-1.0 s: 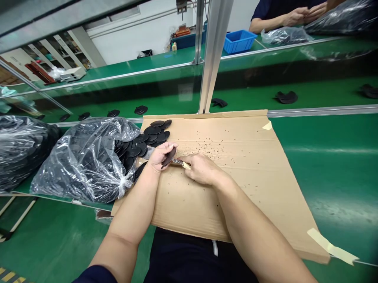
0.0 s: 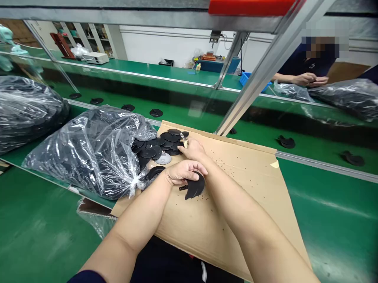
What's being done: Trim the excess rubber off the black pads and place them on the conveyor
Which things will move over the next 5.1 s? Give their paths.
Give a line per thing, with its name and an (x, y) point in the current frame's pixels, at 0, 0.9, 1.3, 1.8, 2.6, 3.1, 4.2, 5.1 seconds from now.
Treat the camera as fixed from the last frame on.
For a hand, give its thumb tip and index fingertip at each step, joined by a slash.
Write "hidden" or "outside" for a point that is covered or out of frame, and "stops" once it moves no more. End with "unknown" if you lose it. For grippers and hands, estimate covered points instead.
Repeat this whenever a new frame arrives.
cream-handled cutting pliers: (185, 141) (181, 139) (219, 149) (220, 168) (218, 166) (219, 167) (219, 164) (215, 174)
curved black pad with stem: (195, 186) (184, 180) (188, 151) (202, 161) (205, 163) stops
flat black oval pad: hidden hidden (206, 148) (207, 165) (206, 162) (206, 163) (205, 162) (203, 160)
left hand: (199, 177)/(204, 172) (194, 170)/(209, 161) (192, 148)/(192, 147) (208, 165)/(204, 155) (207, 167)/(205, 158) (208, 168)/(205, 159) (207, 166)/(202, 157) (201, 164)/(202, 160)
right hand: (179, 146)/(184, 143) (180, 144)/(180, 141) (209, 150)/(213, 148) (210, 164)/(213, 163) (205, 162)/(206, 159) (206, 163)/(207, 162) (206, 163)/(205, 161) (207, 169)/(203, 168)

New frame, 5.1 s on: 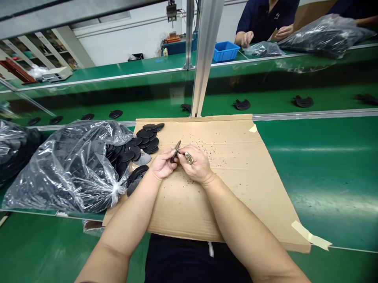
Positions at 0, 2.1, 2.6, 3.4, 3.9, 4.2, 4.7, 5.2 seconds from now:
cream-handled cutting pliers: (188, 157) hidden (185, 153) (184, 152) (185, 153) (185, 153) (187, 151) (179, 160)
curved black pad with stem: (175, 153) hidden (136, 112) stops
curved black pad with stem: (186, 108) (179, 152) (157, 147) (160, 148) (160, 148) (161, 148) (162, 146) (163, 153)
left hand: (177, 152)/(178, 147) (176, 147)/(170, 144) (163, 140)/(161, 143) (165, 142)/(161, 145) (164, 141)/(162, 144) (165, 141)/(162, 144) (162, 140)/(161, 142) (165, 141)/(167, 143)

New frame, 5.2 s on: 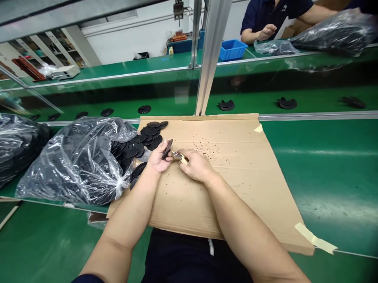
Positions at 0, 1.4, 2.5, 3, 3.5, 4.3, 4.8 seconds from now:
cream-handled cutting pliers: (182, 158) (194, 150) (175, 119) (198, 156) (204, 148) (202, 152) (201, 149)
curved black pad with stem: (167, 149) (167, 149) (187, 146) (184, 147) (184, 149) (184, 152) (183, 149)
flat black oval pad: (162, 125) (162, 125) (169, 123) (189, 147) (188, 148) (189, 150) (188, 146)
left hand: (169, 139)/(170, 141) (170, 139)/(172, 141) (183, 149)/(183, 146) (182, 144)/(184, 143) (188, 148)/(185, 141) (190, 155)/(187, 150) (188, 149)/(185, 143)
right hand: (183, 162)/(177, 153) (186, 152)/(181, 149) (173, 125)/(170, 123) (194, 152)/(189, 154) (195, 148)/(196, 147) (186, 156)/(190, 146) (190, 149)/(191, 143)

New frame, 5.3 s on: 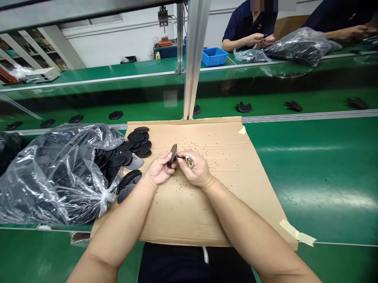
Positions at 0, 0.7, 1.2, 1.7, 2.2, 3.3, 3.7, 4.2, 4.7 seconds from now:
cream-handled cutting pliers: (188, 161) (197, 151) (199, 151) (197, 150) (194, 149) (184, 157) (184, 157) (186, 156) (183, 164)
curved black pad with stem: (173, 155) (163, 151) (147, 115) stops
flat black oval pad: (174, 152) (166, 150) hidden hidden hidden hidden hidden hidden hidden
curved black pad with stem: (197, 110) (197, 110) (197, 110) (189, 118) (176, 130) (165, 153) (165, 153) (166, 151) (170, 147)
left hand: (173, 155)/(175, 152) (168, 148)/(163, 143) (181, 107)/(177, 103) unknown
right hand: (179, 159)/(176, 156) (186, 150)/(186, 145) (189, 147)/(190, 143) unknown

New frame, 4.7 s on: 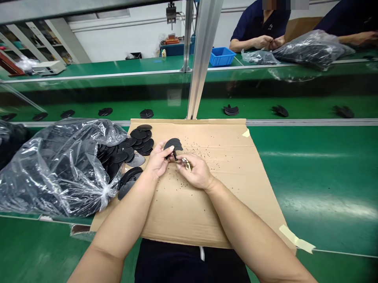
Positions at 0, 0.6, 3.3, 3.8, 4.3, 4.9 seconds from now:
cream-handled cutting pliers: (185, 164) (181, 162) (146, 129) (167, 138) (201, 153) (196, 157)
curved black pad with stem: (173, 146) (167, 153) hidden hidden (174, 141) (171, 147)
flat black oval pad: (145, 127) (145, 127) (137, 127) (156, 135) (185, 147) (179, 147)
right hand: (178, 166)/(175, 160) (178, 164)/(178, 158) (148, 130)/(143, 126) unknown

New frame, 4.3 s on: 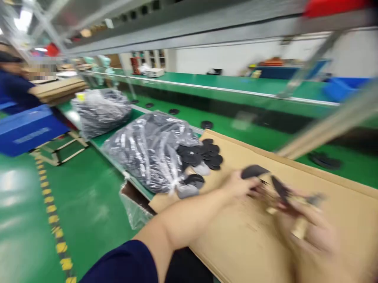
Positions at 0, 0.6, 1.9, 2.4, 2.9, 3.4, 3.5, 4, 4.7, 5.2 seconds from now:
cream-handled cutting pliers: (306, 212) (296, 213) (296, 207) (290, 206) (295, 207) (298, 207) (298, 208) (290, 203) (297, 211) (288, 211)
curved black pad with stem: (254, 172) (256, 179) (260, 185) (264, 189) (265, 192) (267, 193) (267, 193) (263, 193) (254, 181) (265, 195)
flat black oval pad: (281, 190) (263, 183) (265, 190) (268, 191) (267, 192) (268, 194) (268, 194) (262, 191) (249, 177) (263, 194)
left hand: (270, 182)/(264, 178) (275, 189)/(265, 180) (277, 194)/(269, 182) (280, 199)/(276, 188) (282, 201)/(276, 190) (282, 202)/(277, 191) (283, 202)/(277, 190) (279, 202)/(271, 189) (259, 180)/(257, 182) (275, 205)/(267, 194)
right hand: (268, 185)/(263, 180) (296, 198)/(281, 198) (279, 197)/(289, 189) (278, 194)/(273, 191) (284, 194)/(275, 190) (282, 194)/(273, 192) (282, 194)/(276, 192) (279, 193)/(271, 191) (279, 199)/(278, 193) (267, 198)/(271, 191)

